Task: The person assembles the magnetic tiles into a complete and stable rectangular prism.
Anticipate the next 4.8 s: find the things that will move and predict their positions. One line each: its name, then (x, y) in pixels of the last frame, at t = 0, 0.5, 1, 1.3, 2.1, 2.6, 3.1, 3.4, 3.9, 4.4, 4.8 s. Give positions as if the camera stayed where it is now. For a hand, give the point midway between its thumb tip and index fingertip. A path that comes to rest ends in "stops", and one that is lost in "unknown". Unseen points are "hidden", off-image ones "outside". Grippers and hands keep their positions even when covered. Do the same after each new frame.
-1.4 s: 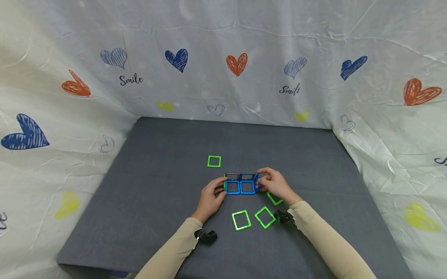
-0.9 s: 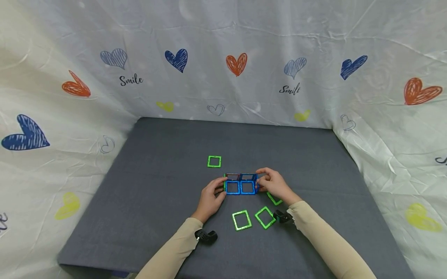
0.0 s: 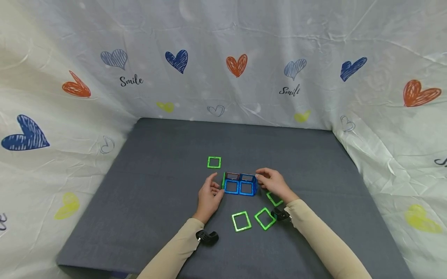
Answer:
blue square magnetic tile: (255, 185) (251, 191) (248, 195) (245, 195) stops
left hand: (218, 181) (215, 177) (221, 176) (225, 174) (231, 175) (233, 177) (233, 177) (225, 166) (221, 164) (221, 167) (221, 171)
right hand: (255, 175) (252, 179) (252, 183) (250, 184) stops

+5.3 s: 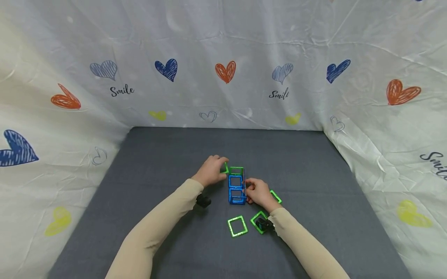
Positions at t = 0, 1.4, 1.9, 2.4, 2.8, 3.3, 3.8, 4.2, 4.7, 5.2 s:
green square magnetic tile: (223, 168) (239, 175) stops
left hand: (225, 168) (241, 176) (241, 176) (242, 175) (241, 175) (242, 175) (242, 179) (250, 204) (243, 232) (243, 232)

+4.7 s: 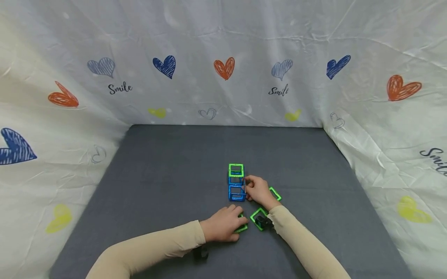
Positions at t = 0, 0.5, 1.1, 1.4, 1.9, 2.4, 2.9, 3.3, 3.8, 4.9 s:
green square magnetic tile: (239, 223) (239, 223) (238, 225) (239, 226) (239, 217) (238, 196) (239, 187) stops
left hand: (243, 229) (242, 229) (240, 233) (241, 233) (242, 223) (242, 200) (242, 192) stops

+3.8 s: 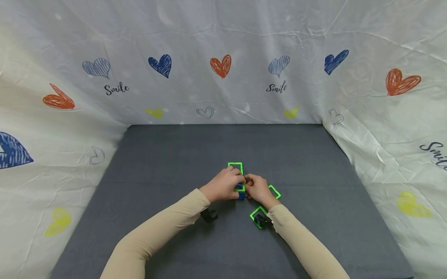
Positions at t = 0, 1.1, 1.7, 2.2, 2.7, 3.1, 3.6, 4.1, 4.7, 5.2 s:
green square magnetic tile: (260, 217) (260, 217) (260, 217) (260, 217) (260, 217) (260, 217) (260, 217) (261, 218) (259, 222) (237, 220)
left hand: (240, 189) (239, 189) (231, 188) (232, 192) (233, 191) (235, 191) (244, 197) (261, 225) (262, 227) (240, 224)

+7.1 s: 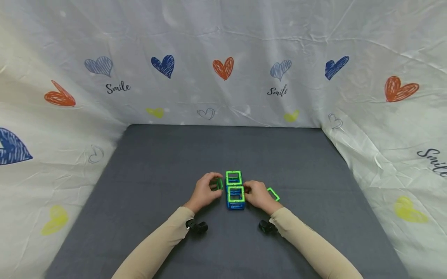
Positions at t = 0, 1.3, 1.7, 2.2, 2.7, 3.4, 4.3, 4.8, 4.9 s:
green square magnetic tile: (234, 177) (233, 179) (233, 178) (234, 179) (233, 179) (228, 181) (224, 188) (227, 192) (227, 194)
green square magnetic tile: (235, 195) (235, 196) (236, 195) (235, 196) (236, 195) (238, 195) (241, 190) stops
green square magnetic tile: (219, 184) (225, 181) (225, 181) (225, 182) (226, 184) (221, 189) (223, 199) (228, 205) (229, 205)
left hand: (220, 184) (224, 179) (224, 179) (224, 179) (225, 169) (224, 172) (219, 182) (220, 188) (220, 189)
right hand: (241, 192) (243, 194) (243, 194) (243, 194) (246, 196) (250, 194) (249, 183) (246, 181) (245, 181)

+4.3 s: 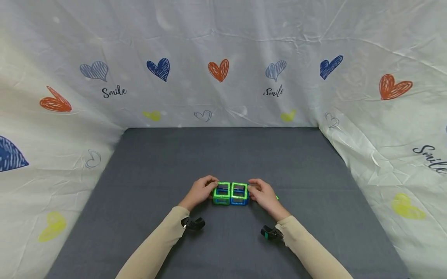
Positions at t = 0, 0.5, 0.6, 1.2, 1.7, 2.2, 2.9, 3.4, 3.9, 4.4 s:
green square magnetic tile: (222, 190) (225, 194) (225, 195) (232, 200) (234, 201) stops
green square magnetic tile: (221, 201) (226, 206) (227, 207) (238, 208) hidden hidden hidden hidden hidden hidden
green square magnetic tile: (277, 198) (277, 198) (277, 198) (277, 198) (277, 198) (277, 198) (277, 198) (277, 198) (267, 197) (267, 197)
left hand: (217, 183) (218, 190) (218, 191) (225, 194) (227, 195) (227, 195) (228, 196) (225, 192) (228, 178) (233, 178)
right hand: (247, 184) (243, 182) (242, 182) (237, 179) (234, 178) (233, 179) (232, 180) (249, 175) (261, 197) (261, 198)

